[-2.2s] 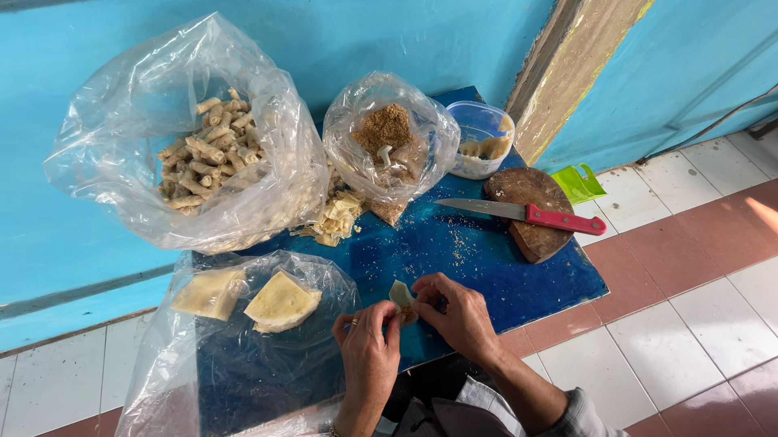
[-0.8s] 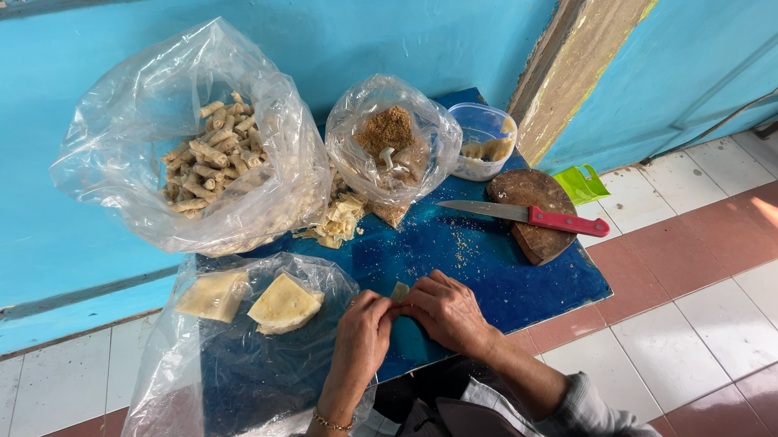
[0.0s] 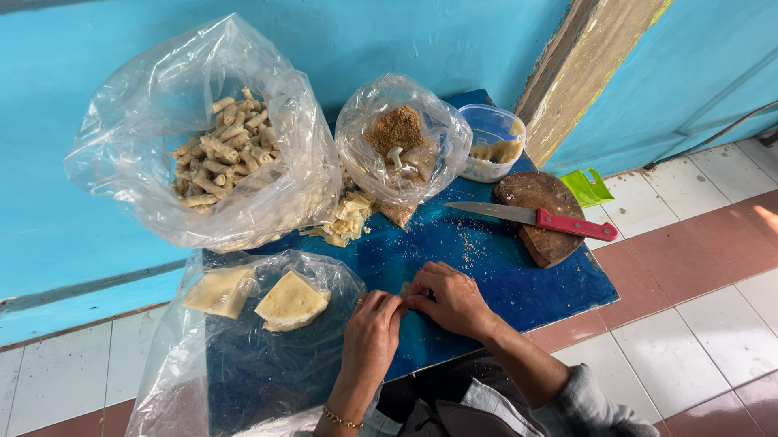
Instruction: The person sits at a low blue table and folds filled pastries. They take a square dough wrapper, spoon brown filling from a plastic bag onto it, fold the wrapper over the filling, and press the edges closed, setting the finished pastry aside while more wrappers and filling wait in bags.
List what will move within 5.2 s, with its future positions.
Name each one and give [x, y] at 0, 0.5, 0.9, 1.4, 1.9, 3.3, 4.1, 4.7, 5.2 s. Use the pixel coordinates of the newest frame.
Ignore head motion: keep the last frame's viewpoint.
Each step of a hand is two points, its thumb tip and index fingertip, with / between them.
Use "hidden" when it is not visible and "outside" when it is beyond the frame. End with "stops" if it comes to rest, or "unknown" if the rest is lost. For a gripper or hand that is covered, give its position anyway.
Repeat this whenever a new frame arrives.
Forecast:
left hand: [403, 307]/[401, 301] [403, 305]/[401, 294] [404, 301]/[397, 288] [401, 295]/[397, 279] [394, 296]/[389, 307] [286, 300]/[272, 289] [273, 302]/[271, 296] [288, 293]/[286, 292] [282, 293]/[282, 288]
right hand: [407, 301]/[413, 295] [411, 300]/[410, 293] [415, 298]/[412, 290] [418, 290]/[405, 277] [404, 302]/[397, 286] [304, 293]/[303, 286] [289, 299]/[291, 286] [296, 291]/[294, 283] [300, 281]/[295, 274]

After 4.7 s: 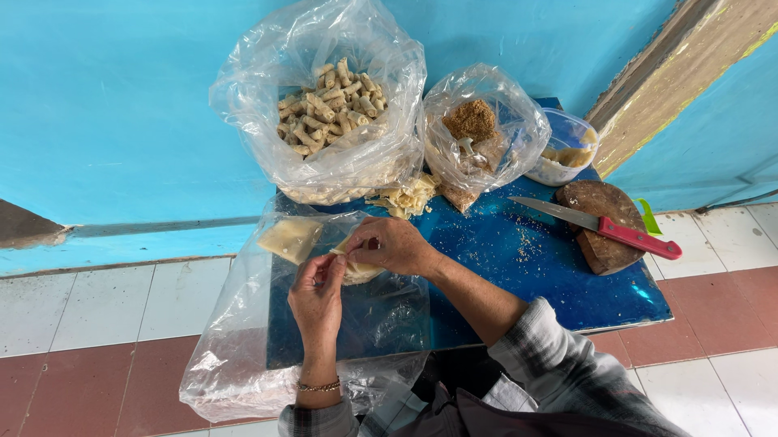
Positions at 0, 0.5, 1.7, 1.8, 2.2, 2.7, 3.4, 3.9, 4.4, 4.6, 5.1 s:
thin pale dough wrapper: [349, 254] [352, 258] [457, 287] stops
left hand: [343, 259]/[339, 258] [337, 257]/[336, 254] [436, 302]/[437, 287] [439, 304]/[436, 291] [441, 305]/[445, 290] [446, 313]/[453, 297] stops
right hand: [350, 258]/[348, 250] [356, 249]/[351, 242] [468, 317]/[456, 298] [526, 253]/[507, 238] [551, 163]/[527, 161] [556, 167]/[536, 170] [567, 162]/[545, 165] [511, 255]/[491, 250] [479, 290]/[450, 273] [477, 284]/[451, 264] [555, 189]/[560, 170]

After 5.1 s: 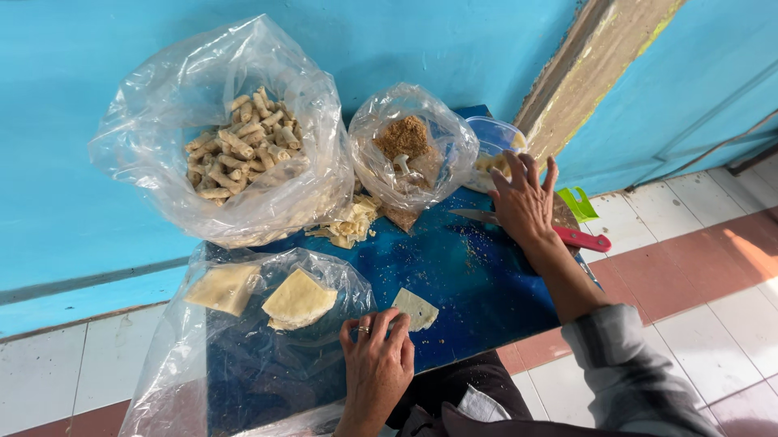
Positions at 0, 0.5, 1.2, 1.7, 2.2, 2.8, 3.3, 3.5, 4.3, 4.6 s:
small pale plastic spoon: [401, 163] [401, 163] [408, 152] [417, 156] [410, 157] [429, 288] [422, 301] [425, 302] [432, 206] [400, 154]
left hand: [404, 337]/[405, 319] [407, 340]/[407, 322] [396, 321]/[386, 310] [394, 335]/[391, 325] [423, 328]/[425, 322] [400, 341]/[400, 328] [406, 312]/[389, 293] [407, 321]/[393, 301] [399, 343]/[386, 329] [400, 340]/[389, 340]
right hand: [493, 193]/[495, 174] [431, 176]/[409, 166] [425, 140]/[419, 138] [433, 153]/[428, 149] [431, 151]/[425, 150] [457, 277]/[447, 273] [456, 304]/[441, 297] [458, 310]/[444, 302] [468, 199]/[456, 195] [402, 160]/[398, 150]

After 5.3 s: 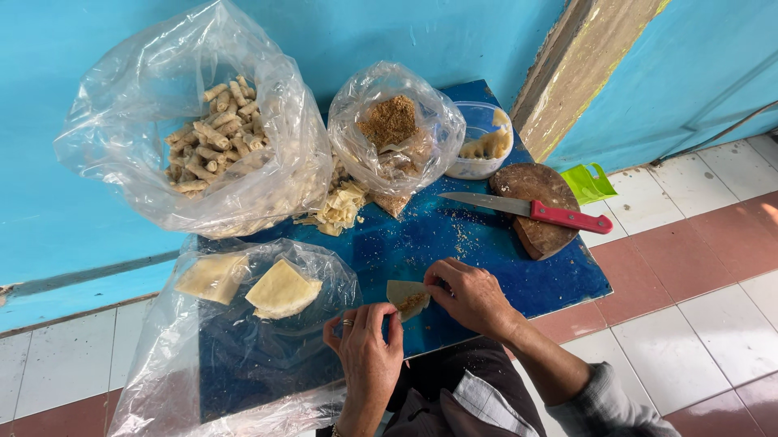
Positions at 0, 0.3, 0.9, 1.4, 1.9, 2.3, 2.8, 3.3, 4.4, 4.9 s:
thin pale dough wrapper: [408, 299] [408, 297] [399, 291] [395, 291] [398, 293] [395, 288] [394, 286] [395, 286] [342, 250] hidden
left hand: [398, 318]/[391, 312] [403, 315]/[398, 311] [404, 308]/[401, 304] [399, 302]/[391, 301] [397, 300]/[390, 300] [398, 300]/[391, 295] [392, 289]/[390, 289] [391, 290]/[393, 283] [302, 306]/[314, 300] [279, 300]/[262, 288]
right hand: [430, 291]/[430, 279] [424, 293]/[424, 271] [412, 305]/[404, 297] [411, 304]/[402, 295] [401, 294]/[402, 283] [403, 298]/[401, 291] [407, 299]/[404, 290] [405, 292]/[409, 281] [365, 252]/[355, 235] [300, 291]/[292, 275]

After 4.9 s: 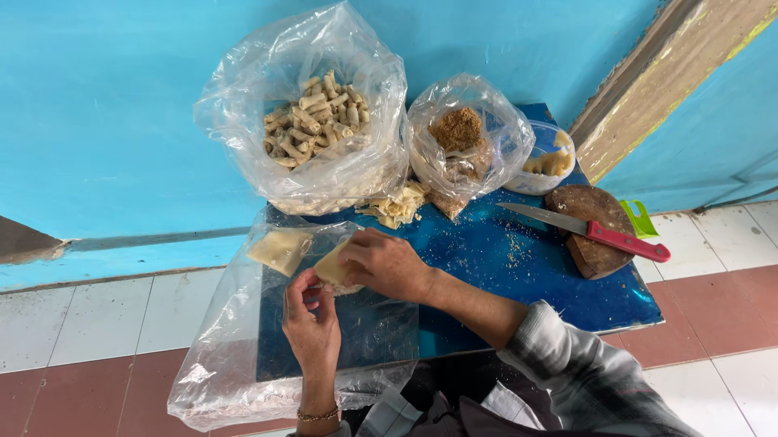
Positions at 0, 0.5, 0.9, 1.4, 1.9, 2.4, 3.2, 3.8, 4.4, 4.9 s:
thin pale dough wrapper: [336, 265] [337, 260] [402, 219] [451, 296] [458, 298] stops
left hand: [328, 285]/[314, 272] [347, 288]/[341, 273] [343, 287]/[340, 279] [435, 319]/[435, 305] [436, 325]/[436, 310] [438, 326]/[440, 310] [441, 323]/[441, 310] stops
right hand: [351, 279]/[346, 263] [349, 256]/[349, 253] [406, 217]/[401, 221] [472, 324]/[457, 305] [535, 175]/[536, 171] [541, 178]/[545, 178] [476, 299]/[451, 275] [485, 308]/[453, 291] [462, 165]/[465, 157] [459, 145]/[449, 147]

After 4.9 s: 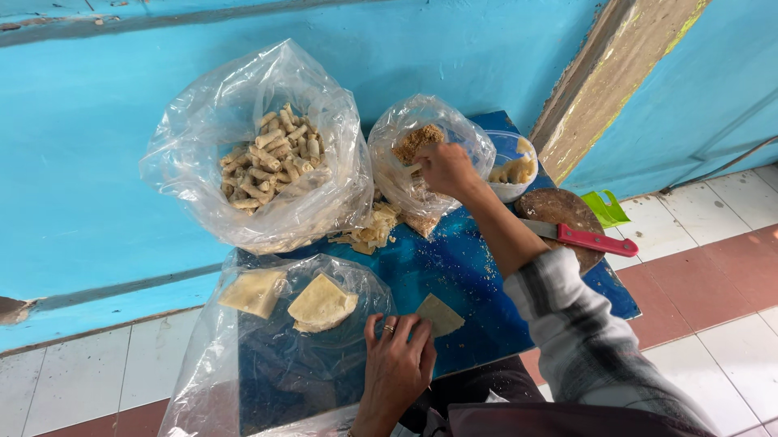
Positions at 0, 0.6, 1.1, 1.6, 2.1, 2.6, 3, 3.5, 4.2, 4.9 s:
small pale plastic spoon: [416, 168] [446, 196] [441, 315] [451, 313] [438, 159] [425, 171] stops
left hand: [429, 339]/[427, 325] [408, 323]/[408, 308] [418, 329]/[411, 294] [426, 338]/[420, 318] [414, 330]/[408, 315] [409, 332]/[403, 328] [410, 330]/[406, 326] [418, 334]/[412, 315] [421, 342]/[425, 327] [416, 316]/[411, 310]
right hand: [425, 159]/[415, 162] [487, 195]/[475, 193] [482, 325]/[467, 311] [498, 338]/[479, 317] [459, 169]/[442, 158] [457, 319]/[465, 306] [452, 321]/[459, 315] [448, 323]/[455, 316] [438, 349]/[434, 324] [431, 333]/[428, 320]

